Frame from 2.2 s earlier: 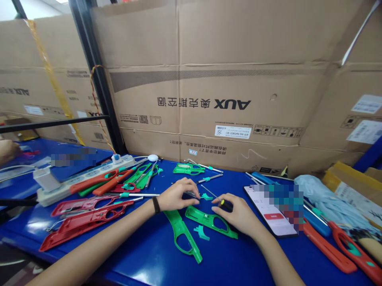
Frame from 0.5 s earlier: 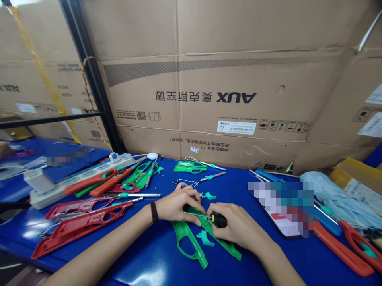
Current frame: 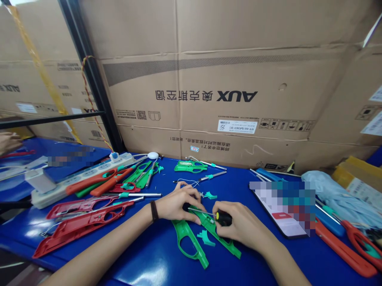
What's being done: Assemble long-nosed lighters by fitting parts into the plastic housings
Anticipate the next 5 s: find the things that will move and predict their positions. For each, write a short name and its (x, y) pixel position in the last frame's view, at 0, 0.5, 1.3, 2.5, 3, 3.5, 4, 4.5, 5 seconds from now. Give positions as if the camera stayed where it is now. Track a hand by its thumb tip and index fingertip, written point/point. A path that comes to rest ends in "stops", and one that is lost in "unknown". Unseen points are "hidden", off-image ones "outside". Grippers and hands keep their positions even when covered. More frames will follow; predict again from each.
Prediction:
black and yellow screwdriver: (218, 216) (217, 218) (215, 207) (185, 177) (186, 176) (186, 176) (184, 176) (182, 174) (189, 174)
green lighter housing half: (212, 228) (211, 230) (188, 223) stops
left hand: (203, 227)/(207, 215) (204, 228)/(208, 216) (202, 201)/(199, 200) (174, 175)/(175, 176) (174, 174)/(175, 175) (174, 173)/(176, 174) (171, 170)/(176, 168) (168, 169)/(171, 166) (173, 172)/(179, 174)
right hand: (223, 226)/(216, 223) (222, 228)/(216, 224) (208, 205)/(206, 203) (182, 178)/(181, 177) (183, 177)/(181, 176) (183, 176)/(180, 174) (182, 175)/(177, 171) (179, 174)/(175, 171) (186, 174)/(182, 172)

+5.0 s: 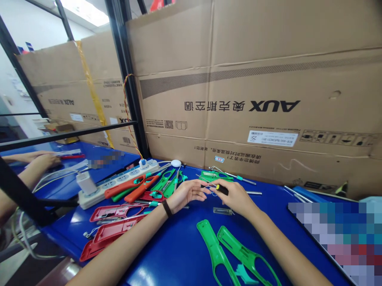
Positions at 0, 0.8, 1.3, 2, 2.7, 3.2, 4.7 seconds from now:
black and yellow screwdriver: (218, 187) (254, 202) (258, 199) (254, 205) (251, 211) (249, 213) (247, 215)
metal nozzle tube with wires: (248, 193) (250, 202) (252, 196) (248, 202) (242, 210) (242, 212) (241, 213)
left hand: (202, 183)/(208, 185) (208, 190)/(202, 206) (202, 181)/(192, 191) (199, 177)/(195, 203) (205, 183)/(195, 198) (203, 179)/(192, 194) (205, 185)/(196, 196)
right hand: (216, 186)/(211, 184) (250, 203)/(249, 201) (253, 200)/(251, 194) (248, 206)/(243, 200) (243, 213)/(238, 209) (243, 215)/(237, 210) (240, 217)/(235, 213)

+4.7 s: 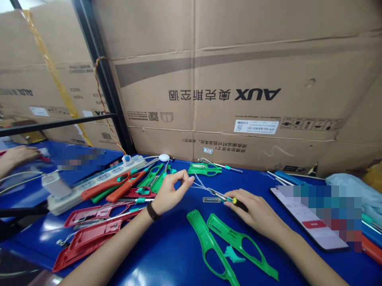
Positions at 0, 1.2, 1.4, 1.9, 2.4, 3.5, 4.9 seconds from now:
black and yellow screwdriver: (235, 201) (234, 206) (235, 206) (234, 208) (236, 207) (233, 210) (246, 190)
metal nozzle tube with wires: (227, 199) (225, 205) (226, 206) (226, 207) (228, 205) (226, 210) (229, 200)
left hand: (193, 177)/(185, 188) (200, 187)/(190, 194) (203, 190)/(190, 197) (203, 190)/(189, 197) (203, 187)/(197, 200) (203, 207)/(206, 199) (216, 207)/(214, 208)
right hand: (228, 204)/(223, 201) (224, 210)/(220, 207) (223, 211)/(219, 208) (223, 212)/(219, 208) (228, 209)/(224, 208) (226, 215)/(223, 211) (235, 190)/(245, 188)

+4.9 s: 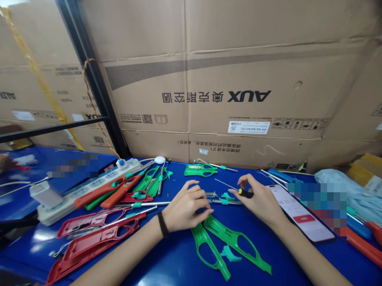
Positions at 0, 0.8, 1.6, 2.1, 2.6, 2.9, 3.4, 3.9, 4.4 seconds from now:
black and yellow screwdriver: (240, 191) (235, 213) (239, 215) (246, 216) (215, 185) (203, 188) (247, 211) (243, 209) (245, 205)
green lighter housing half: (235, 241) (232, 221) (236, 223) (239, 221) (210, 190) (201, 193) (239, 222) (234, 216) (237, 218)
small clear fuel tank: (209, 195) (206, 181) (203, 185) (203, 185) (203, 185) (203, 185) (203, 185) (201, 182) (215, 209)
left hand: (212, 209)/(209, 210) (205, 184)/(202, 183) (209, 213)/(210, 212) (219, 212)/(220, 201) (181, 175)/(183, 172) (177, 182)/(180, 180) (191, 186)/(191, 188) (204, 185)/(199, 184) (217, 217)/(216, 212)
right hand: (230, 191)/(239, 189) (236, 217)/(230, 219) (242, 220)/(232, 221) (242, 229)/(239, 216) (214, 195)/(211, 188) (208, 193)/(199, 186) (243, 232)/(236, 212) (238, 223)/(231, 208) (235, 209)/(234, 205)

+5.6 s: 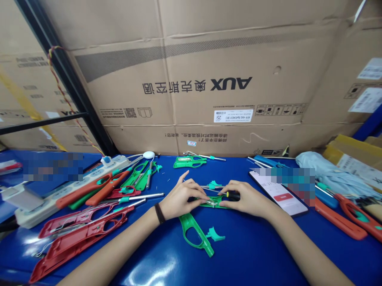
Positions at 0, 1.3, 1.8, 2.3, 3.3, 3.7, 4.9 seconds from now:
black and yellow screwdriver: (227, 194) (226, 194) (226, 193) (221, 196) (222, 188) stops
green lighter housing half: (220, 203) (220, 205) (219, 205) (213, 209) (200, 199) (195, 194) (196, 194)
small clear fuel tank: (208, 202) (209, 204) (209, 204) (202, 204) (191, 198) (187, 194) (188, 193)
left hand: (206, 203)/(211, 202) (206, 203)/(207, 202) (200, 200)/(199, 200) (199, 200)/(193, 195) (193, 208)/(191, 195) (189, 205)/(186, 191) (191, 200)/(193, 193)
right hand: (220, 204)/(219, 197) (221, 198)/(222, 199) (221, 198)/(223, 200) (216, 198)/(216, 199) (218, 190)/(216, 190) stops

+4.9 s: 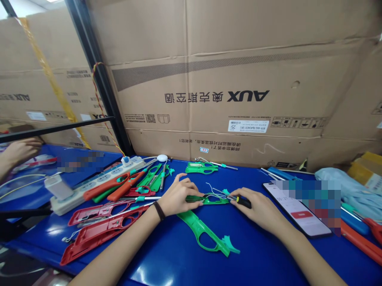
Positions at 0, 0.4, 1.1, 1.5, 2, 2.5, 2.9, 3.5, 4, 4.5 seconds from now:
black and yellow screwdriver: (238, 199) (235, 202) (233, 200) (232, 202) (231, 205) (230, 204) (229, 204) (225, 209) (226, 209) (222, 210)
metal nozzle tube with wires: (231, 198) (228, 200) (226, 199) (225, 201) (225, 204) (225, 205) (225, 206) (227, 208) stops
right hand: (233, 200)/(229, 198) (231, 203)/(226, 200) (229, 202)/(224, 199) (230, 204)/(224, 202) (226, 207)/(223, 205) (228, 206)/(225, 207) (230, 207)/(225, 207) (228, 208)/(221, 208) (230, 210)/(218, 206) (221, 207)/(212, 201)

